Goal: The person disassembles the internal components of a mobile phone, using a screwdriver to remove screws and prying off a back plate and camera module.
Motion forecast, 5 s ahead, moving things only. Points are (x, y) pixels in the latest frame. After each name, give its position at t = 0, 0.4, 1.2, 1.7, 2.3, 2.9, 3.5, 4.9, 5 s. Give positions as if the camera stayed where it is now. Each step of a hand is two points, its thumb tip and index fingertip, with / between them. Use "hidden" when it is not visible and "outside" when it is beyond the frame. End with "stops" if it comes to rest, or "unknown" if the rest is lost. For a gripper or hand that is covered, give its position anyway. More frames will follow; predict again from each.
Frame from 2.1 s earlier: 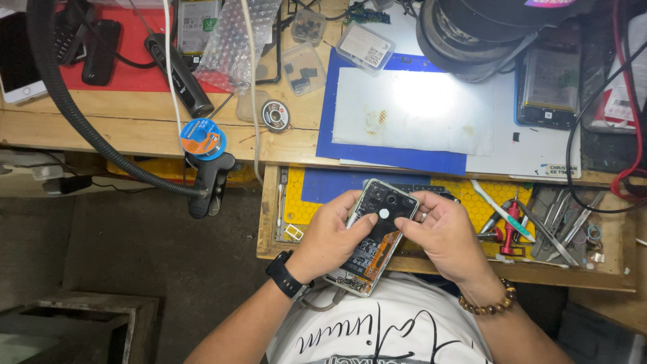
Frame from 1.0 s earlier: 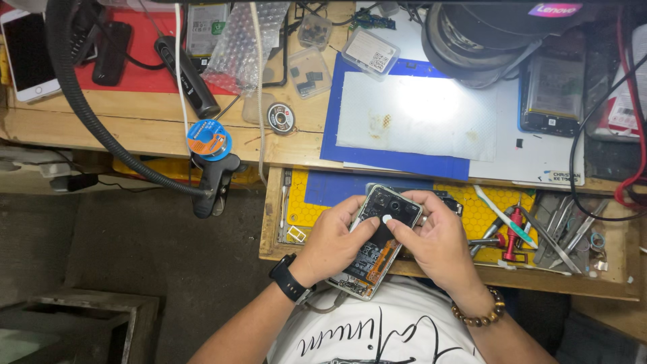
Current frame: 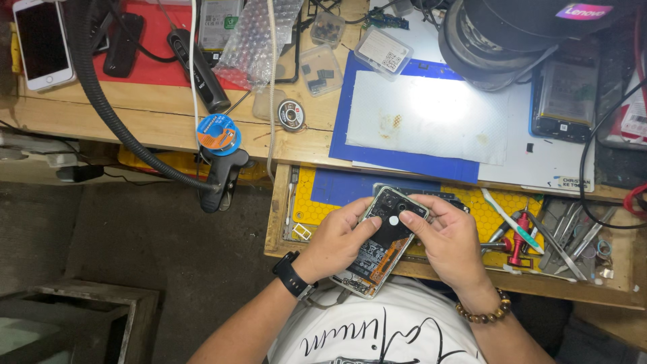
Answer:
grey precision screwdriver with red cap: (486, 246) (486, 246) (486, 246) (470, 264) (414, 249) (402, 256) (407, 254) (413, 255) (413, 255)
right hand: (404, 217)/(402, 200) (404, 216)/(401, 199) (474, 247)/(481, 236) (461, 266)/(468, 255) (408, 250)/(419, 238) (395, 256)/(408, 245) (397, 254)/(411, 243) (403, 254)/(417, 245) (404, 255)/(418, 245)

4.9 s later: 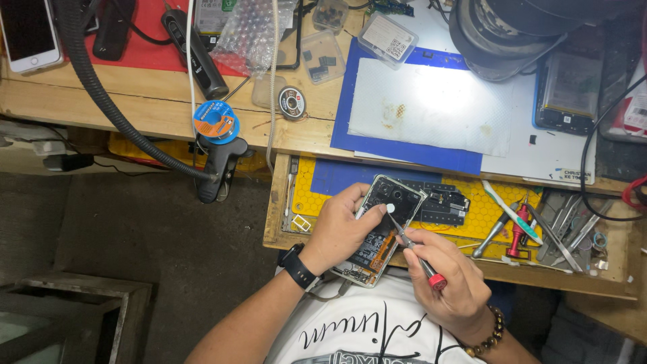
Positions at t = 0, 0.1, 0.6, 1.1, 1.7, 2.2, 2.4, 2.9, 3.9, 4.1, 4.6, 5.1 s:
grey precision screwdriver with red cap: (419, 254) (419, 254) (424, 250) (432, 243) (419, 256) (423, 254) (429, 250) (428, 249) (437, 225) (435, 223) (428, 215) (415, 215)
right hand: (406, 251)/(421, 243) (406, 252)/(422, 242) (412, 247)/(425, 241) (424, 238)/(436, 233) (408, 250)/(425, 244) (412, 248)/(427, 242) (420, 242)/(434, 236) (420, 241)/(432, 236) (429, 223)/(437, 214) (427, 224)/(441, 209) (423, 220)/(435, 207) (419, 230)/(427, 214)

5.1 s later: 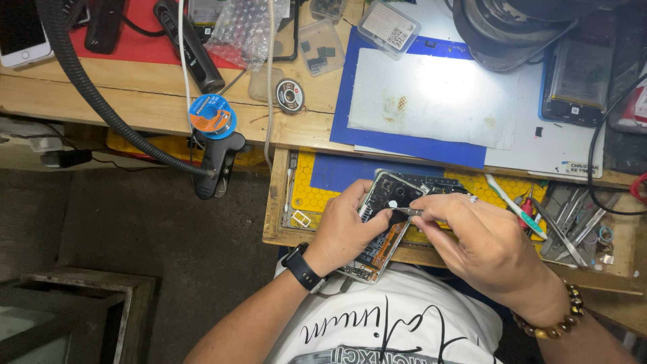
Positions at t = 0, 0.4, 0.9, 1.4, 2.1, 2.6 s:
grey precision screwdriver with red cap: (416, 211) (411, 213) (402, 209) (393, 207) (415, 209) (432, 210)
right hand: (419, 227)/(427, 210) (422, 230)/(422, 214) (409, 230)/(428, 222) (408, 225)/(400, 206) (400, 225)/(399, 209) (423, 221)/(430, 199)

